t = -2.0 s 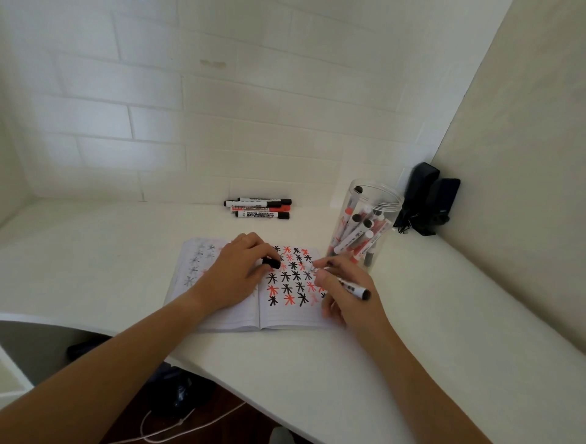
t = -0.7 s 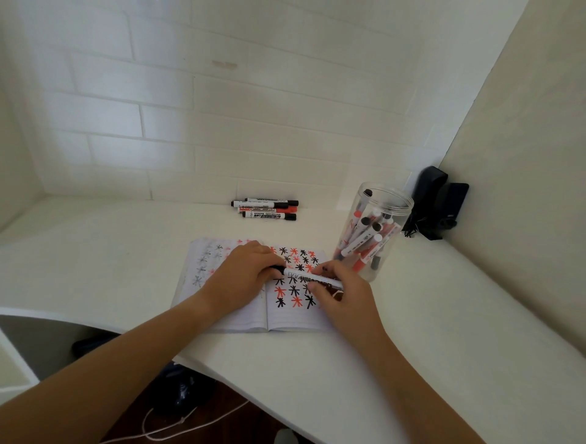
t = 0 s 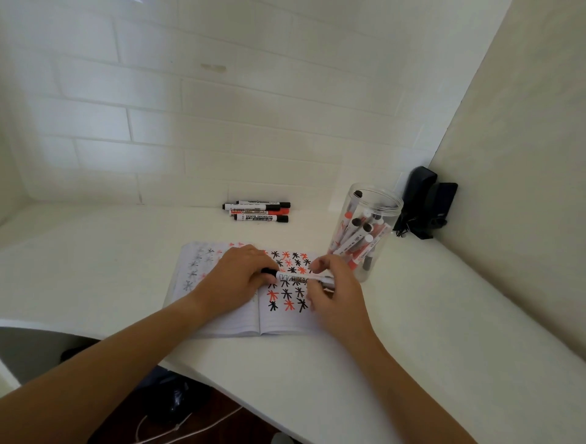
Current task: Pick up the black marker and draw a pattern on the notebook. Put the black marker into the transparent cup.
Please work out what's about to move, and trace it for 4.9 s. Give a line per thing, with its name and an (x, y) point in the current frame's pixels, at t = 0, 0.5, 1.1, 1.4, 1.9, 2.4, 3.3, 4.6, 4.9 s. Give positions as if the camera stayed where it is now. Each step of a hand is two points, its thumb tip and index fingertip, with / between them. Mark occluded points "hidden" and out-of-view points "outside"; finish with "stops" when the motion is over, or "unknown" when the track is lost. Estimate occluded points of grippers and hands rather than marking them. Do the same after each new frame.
white marker with black cap: (300, 277) (408, 177) hidden hidden hidden hidden hidden hidden hidden
white marker with black cap: (260, 218) (260, 218) (260, 218) (260, 218) (260, 222) (283, 232) (284, 272) (327, 266) (342, 275)
left hand: (276, 274)/(279, 267) (273, 268)/(279, 258) (272, 266)/(279, 256) (271, 265)/(278, 255) (270, 268)/(278, 256) (269, 266)/(277, 255) (278, 267)/(273, 272) (262, 267)/(267, 269) (259, 269)/(267, 268)
right hand: (313, 280)/(312, 273) (427, 175)/(435, 158) (359, 190)/(366, 181) (285, 215)/(275, 211) (276, 222)/(277, 215) (298, 224)/(294, 220) (284, 278)/(287, 276) (307, 259)/(306, 265) (325, 270)/(316, 267)

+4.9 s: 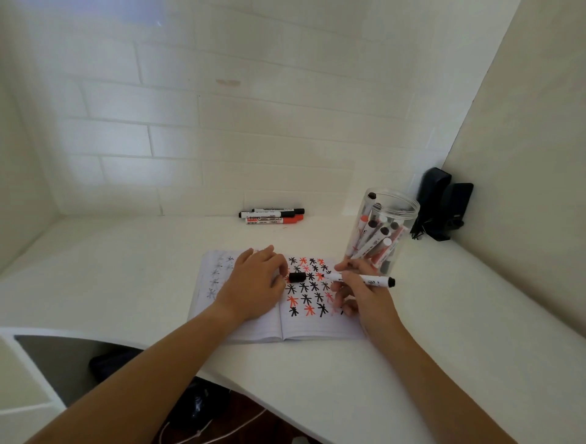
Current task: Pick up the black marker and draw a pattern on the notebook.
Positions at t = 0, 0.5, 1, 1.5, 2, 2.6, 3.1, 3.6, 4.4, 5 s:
white marker with black cap: (361, 279) (373, 279) (340, 296) (338, 299) (335, 301) (337, 300) (337, 299) (335, 301) (350, 287) (346, 283)
left hand: (279, 275)/(285, 274) (280, 274)/(291, 265) (289, 287)/(294, 263) (290, 313)/(294, 264) (290, 314)/(294, 264) (291, 312)/(294, 264) (290, 313)/(294, 264) (290, 312)/(293, 264) (301, 293)/(301, 264) (296, 281)/(305, 272)
right hand: (343, 275)/(335, 272) (343, 284)/(350, 293) (307, 303)/(315, 307) (306, 307)/(317, 309) (304, 312)/(316, 314) (309, 314)/(320, 315) (310, 311)/(321, 314) (305, 312)/(316, 315) (332, 275)/(329, 270) (338, 280)/(342, 277)

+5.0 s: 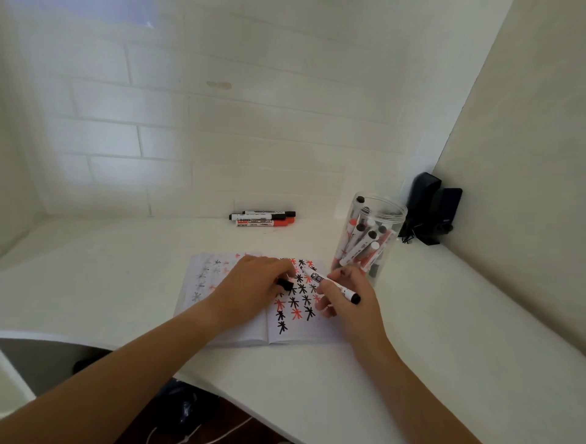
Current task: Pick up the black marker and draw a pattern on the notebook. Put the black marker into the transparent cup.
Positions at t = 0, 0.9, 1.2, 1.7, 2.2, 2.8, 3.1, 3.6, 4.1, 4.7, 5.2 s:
white marker with black cap: (333, 287) (309, 287) (305, 292) (321, 266) (397, 199) hidden hidden hidden hidden hidden hidden
white marker with black cap: (256, 217) (256, 217) (256, 217) (256, 217) (256, 217) (256, 217) (256, 217) (262, 215) (271, 244) (304, 280) (303, 275)
red marker: (262, 223) (262, 223) (262, 223) (262, 223) (262, 223) (262, 223) (262, 223) (262, 223) (272, 249) stops
red marker: hidden hidden hidden hidden hidden hidden hidden (273, 219) (282, 243) (276, 247) (276, 247)
white marker with black cap: (268, 213) (268, 213) (268, 213) (268, 213) (268, 213) (268, 213) (268, 213) (268, 213) (280, 238) (276, 242) (276, 242)
left hand: (283, 284)/(292, 275) (274, 278)/(286, 266) (279, 287)/(285, 278) (289, 289)/(290, 272) (281, 283)/(287, 277) (279, 283)/(285, 277) (273, 265)/(278, 258) (263, 230)/(259, 203) (269, 246)/(275, 236) (301, 267)/(307, 271) (289, 269)/(294, 264)
right hand: (325, 283)/(329, 280) (314, 290)/(313, 279) (312, 295)/(312, 291) (336, 263)/(340, 254) (403, 190)/(399, 187) (315, 274)/(308, 271) (307, 286)/(301, 284) (307, 285)/(299, 282) (307, 284)/(301, 280) (310, 265)/(300, 253) (293, 274)/(293, 268)

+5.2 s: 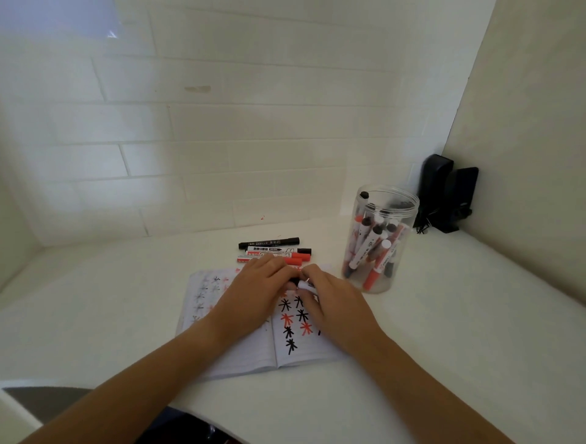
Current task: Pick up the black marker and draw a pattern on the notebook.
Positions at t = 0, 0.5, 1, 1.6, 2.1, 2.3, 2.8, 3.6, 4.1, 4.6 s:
white marker with black cap: (309, 287) (298, 291) (296, 293) (296, 292) (338, 270) (345, 274) (344, 306) (349, 320) (353, 315) (344, 319)
left hand: (293, 280)/(299, 274) (273, 282)/(288, 286) (277, 285)/(287, 290) (278, 284)/(287, 287) (284, 289)/(292, 282) (281, 294)/(292, 277) (281, 295)/(291, 275) (284, 310)/(288, 286) (295, 325)/(288, 293) (294, 327)/(288, 292)
right hand: (298, 286)/(299, 278) (291, 290)/(295, 286) (289, 292)/(296, 289) (291, 291)/(296, 285) (339, 276)/(319, 276) (348, 279)/(333, 256) (320, 301)/(316, 299) (315, 326)/(330, 331) (317, 319)/(331, 326) (315, 326)/(333, 330)

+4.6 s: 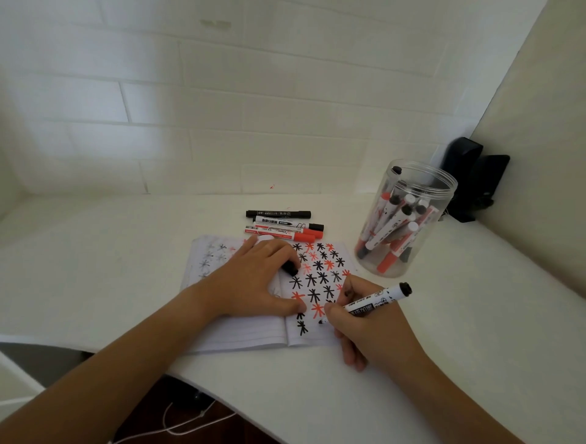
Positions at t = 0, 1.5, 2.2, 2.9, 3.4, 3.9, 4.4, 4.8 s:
white marker with black cap: (369, 302) (372, 299) (368, 301) (349, 289) (330, 276) (324, 280) (322, 281) (369, 232)
left hand: (306, 304)/(300, 267) (305, 302)/(310, 257) (301, 285)/(312, 257) (295, 278)/(308, 266) (296, 275)/(306, 265) (288, 271)/(295, 263) (290, 272)/(294, 265) (296, 261)/(304, 238)
right hand: (328, 306)/(348, 311) (332, 307)/(348, 312) (326, 309)/(343, 317) (333, 276)/(323, 275) (338, 265)/(325, 269) (326, 285)/(334, 281) (325, 278)/(333, 284) (391, 232)/(404, 225)

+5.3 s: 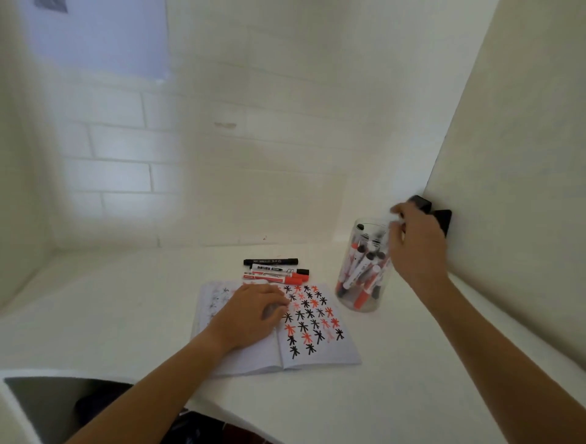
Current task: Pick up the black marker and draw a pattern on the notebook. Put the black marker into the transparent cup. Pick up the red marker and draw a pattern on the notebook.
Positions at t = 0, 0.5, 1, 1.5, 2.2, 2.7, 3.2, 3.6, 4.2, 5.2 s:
white marker with black cap: (388, 229) (368, 238) (374, 242) (380, 247) stops
red marker: (273, 279) (273, 279) (273, 279) (285, 277) (306, 275) (313, 307) (309, 313) (325, 313) (339, 302) (359, 317)
left hand: (287, 304)/(290, 301) (281, 305)/(290, 299) (280, 304)/(290, 297) (279, 283)/(287, 266) (309, 280)/(315, 274) (320, 308)/(306, 314) (305, 310)/(300, 322) (300, 297)/(294, 310) (271, 296)/(279, 265) (296, 335)/(301, 301)
right hand: (395, 219)/(393, 214) (380, 220)/(378, 235) (376, 241)/(374, 239) (330, 311)/(324, 309) (324, 305)/(325, 286) (311, 315)/(314, 306) (309, 316)/(313, 314) (316, 312)/(331, 318) (357, 303)/(341, 283) (326, 321)/(332, 326)

